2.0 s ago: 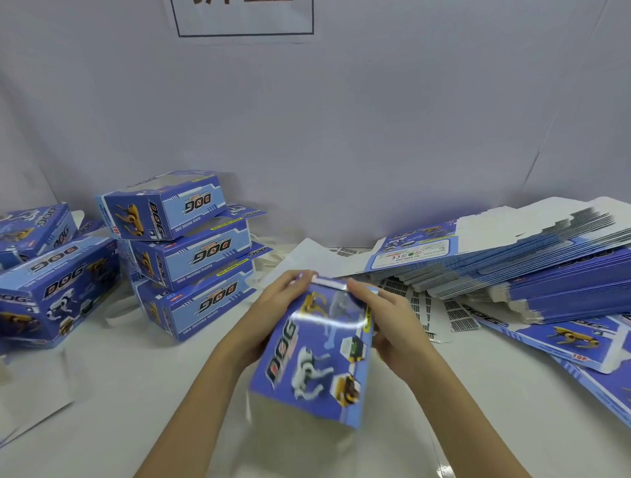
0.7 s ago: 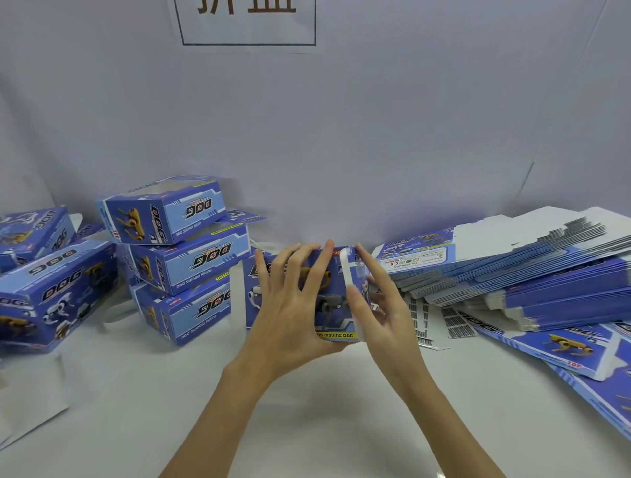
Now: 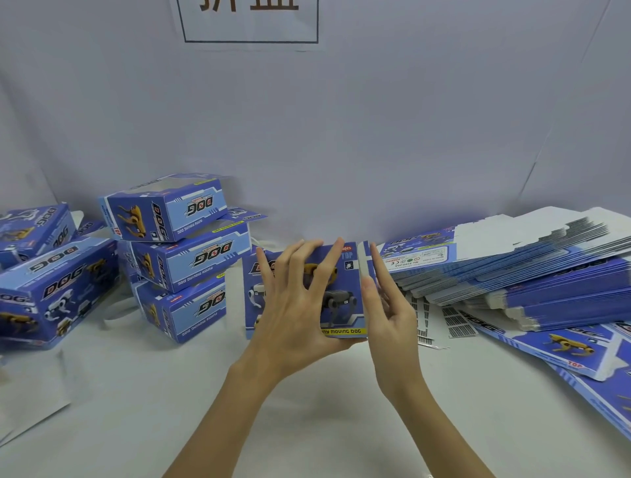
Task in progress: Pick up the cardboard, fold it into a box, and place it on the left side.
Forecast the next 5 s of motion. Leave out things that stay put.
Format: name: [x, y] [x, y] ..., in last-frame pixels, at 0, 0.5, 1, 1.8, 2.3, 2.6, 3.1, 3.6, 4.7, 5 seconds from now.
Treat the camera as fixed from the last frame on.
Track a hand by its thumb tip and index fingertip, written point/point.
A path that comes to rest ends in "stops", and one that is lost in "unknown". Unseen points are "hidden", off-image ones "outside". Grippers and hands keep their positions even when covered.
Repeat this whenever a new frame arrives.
blue DOG toy box: [304, 291] [306, 296] [311, 300] [314, 303] [311, 295] [312, 297] [302, 290] [303, 291] [347, 317] [342, 326]
left hand: [369, 326]/[336, 242] [373, 328]/[331, 245] [373, 335]/[369, 272] [378, 340]/[358, 266] [375, 329]/[351, 253] [378, 330]/[355, 258] [359, 307]/[334, 244] [362, 308]/[340, 248] [325, 306]/[313, 251] [331, 286]/[314, 253]
right hand: [364, 280]/[371, 246] [369, 281]/[372, 253] [372, 285]/[372, 244] [378, 274]/[374, 241] [374, 278]/[367, 247] [378, 277]/[367, 249] [345, 296]/[368, 254] [341, 297]/[361, 252] [376, 279]/[386, 248] [371, 280]/[372, 261]

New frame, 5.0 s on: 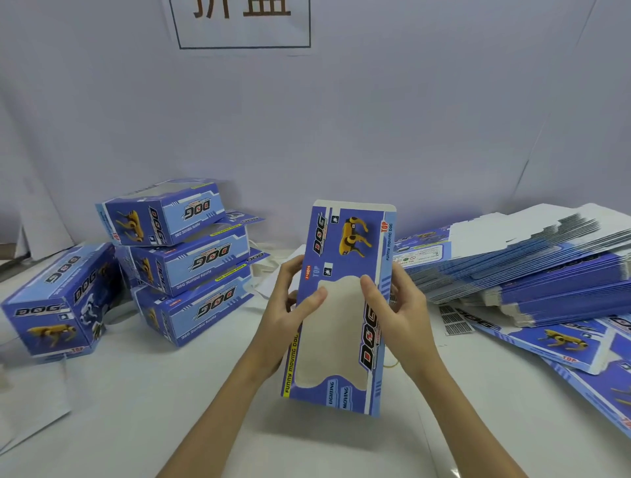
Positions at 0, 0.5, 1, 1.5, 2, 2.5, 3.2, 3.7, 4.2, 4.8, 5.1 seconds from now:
blue DOG toy box: [338, 325] [327, 295] [334, 319] [330, 331] [330, 337] [327, 339] [333, 339] [331, 339] [337, 297] [314, 289] [310, 293]
left hand: [327, 286]/[309, 254] [328, 282]/[314, 247] [314, 271]/[300, 242] [311, 274]/[296, 261] [308, 276]/[284, 231] [309, 275]/[286, 256] [300, 264]/[309, 257] [318, 272]/[317, 268] [379, 329]/[316, 237] [350, 335]/[322, 239] [349, 334]/[341, 253]
right hand: [365, 279]/[366, 261] [322, 302]/[359, 249] [367, 282]/[374, 243] [354, 283]/[358, 262] [352, 287]/[360, 270] [349, 285]/[372, 250] [367, 269]/[353, 260] [357, 278]/[352, 262] [375, 271]/[379, 250] [347, 289]/[360, 252] [345, 292]/[357, 254]

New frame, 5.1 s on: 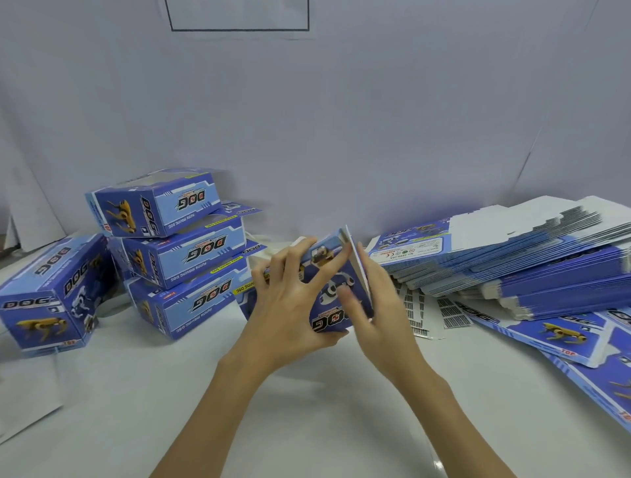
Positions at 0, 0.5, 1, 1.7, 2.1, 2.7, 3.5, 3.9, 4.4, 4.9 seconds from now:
blue DOG toy box: [308, 286] [313, 286] [323, 293] [317, 310] [329, 337] [316, 305] [165, 126] outside stops
blue DOG cardboard box blank: [430, 239] [430, 239] [430, 239] [430, 239] [430, 239] [430, 239] [430, 239] [430, 239] [425, 242] [329, 181]
left hand: [347, 328]/[340, 245] [351, 329]/[336, 241] [319, 278]/[278, 211] [290, 255]/[290, 240] [318, 270]/[302, 242] [303, 266]/[290, 242] [256, 271]/[289, 293] [270, 278]/[288, 288] [270, 280]/[290, 292] [286, 260]/[271, 250]
right hand: [343, 285]/[356, 246] [408, 253]/[382, 240] [379, 262]/[341, 252] [328, 295]/[344, 248] [351, 280]/[363, 259] [350, 275]/[367, 247] [246, 178]/[263, 170] [290, 271]/[284, 240] [391, 274]/[378, 269] [374, 151]/[368, 148]

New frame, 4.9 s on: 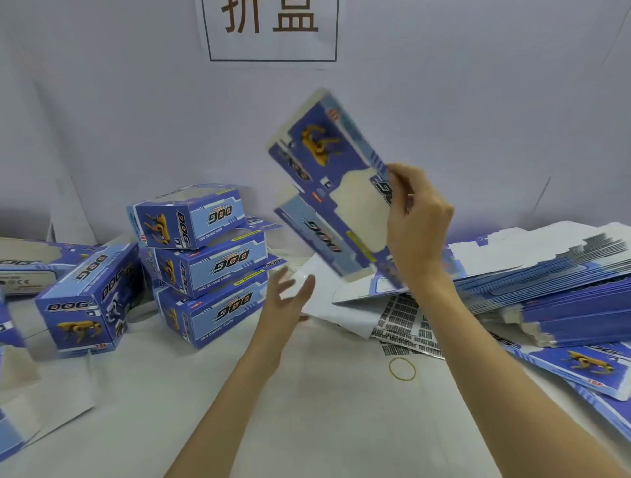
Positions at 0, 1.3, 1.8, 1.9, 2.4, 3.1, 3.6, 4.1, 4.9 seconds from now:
blue DOG cardboard box blank: [355, 202] [327, 301] [330, 338] [328, 342] [372, 271] [356, 304] [355, 283] [377, 315] [357, 335]
right hand: [400, 176]/[393, 172] [382, 292]/[388, 265] [363, 313]/[380, 303] [366, 311]/[382, 314] [404, 287]/[401, 291] [394, 287]/[381, 302] [404, 286]/[387, 288] [428, 269]/[385, 275] [368, 315]/[370, 285]

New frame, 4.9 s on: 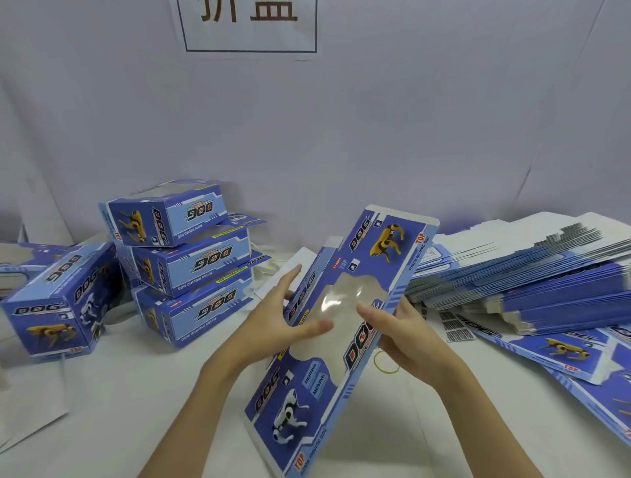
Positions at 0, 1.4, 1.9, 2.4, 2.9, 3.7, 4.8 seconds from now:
blue DOG cardboard box blank: [337, 330] [322, 331] [333, 343] [325, 349] [321, 344] [308, 315] [324, 353]
left hand: [330, 319]/[307, 263] [305, 277]/[293, 249] [307, 279]/[308, 257] [314, 279]/[315, 266] [312, 288]/[303, 263] [303, 281]/[290, 263] [294, 277]/[297, 284]
right hand: [349, 310]/[352, 279] [346, 294]/[372, 244] [354, 302]/[368, 256] [351, 288]/[353, 282] [364, 280]/[387, 253] [358, 282]/[362, 262] [360, 288]/[344, 304]

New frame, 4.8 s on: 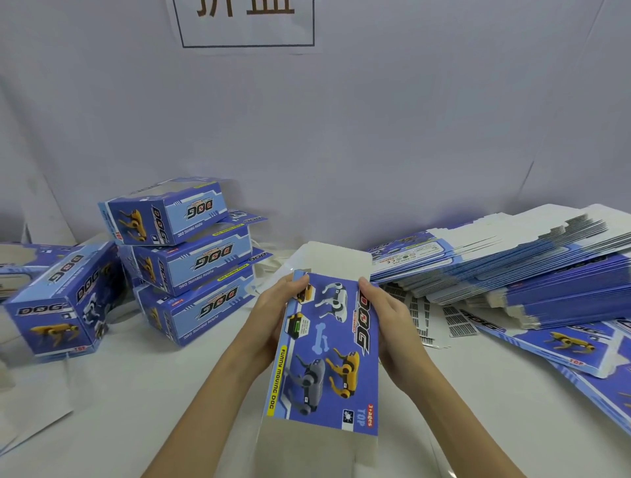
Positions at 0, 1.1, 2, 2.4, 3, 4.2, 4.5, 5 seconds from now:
blue DOG cardboard box blank: [325, 350] [327, 363] [321, 368] [333, 321] [334, 316] [296, 300] [300, 302] [301, 302]
left hand: [295, 273]/[297, 281] [301, 266]/[313, 266] [318, 288]/[314, 291] [308, 281]/[311, 264] [373, 351]/[330, 248] [361, 330]/[332, 240] [362, 331]/[333, 242] [361, 334]/[351, 259]
right hand: [361, 284]/[345, 300] [368, 275]/[344, 287] [352, 293]/[336, 294] [388, 275]/[379, 268] [383, 276]/[380, 257] [356, 282]/[360, 242] [357, 284]/[359, 246] [360, 289]/[357, 250]

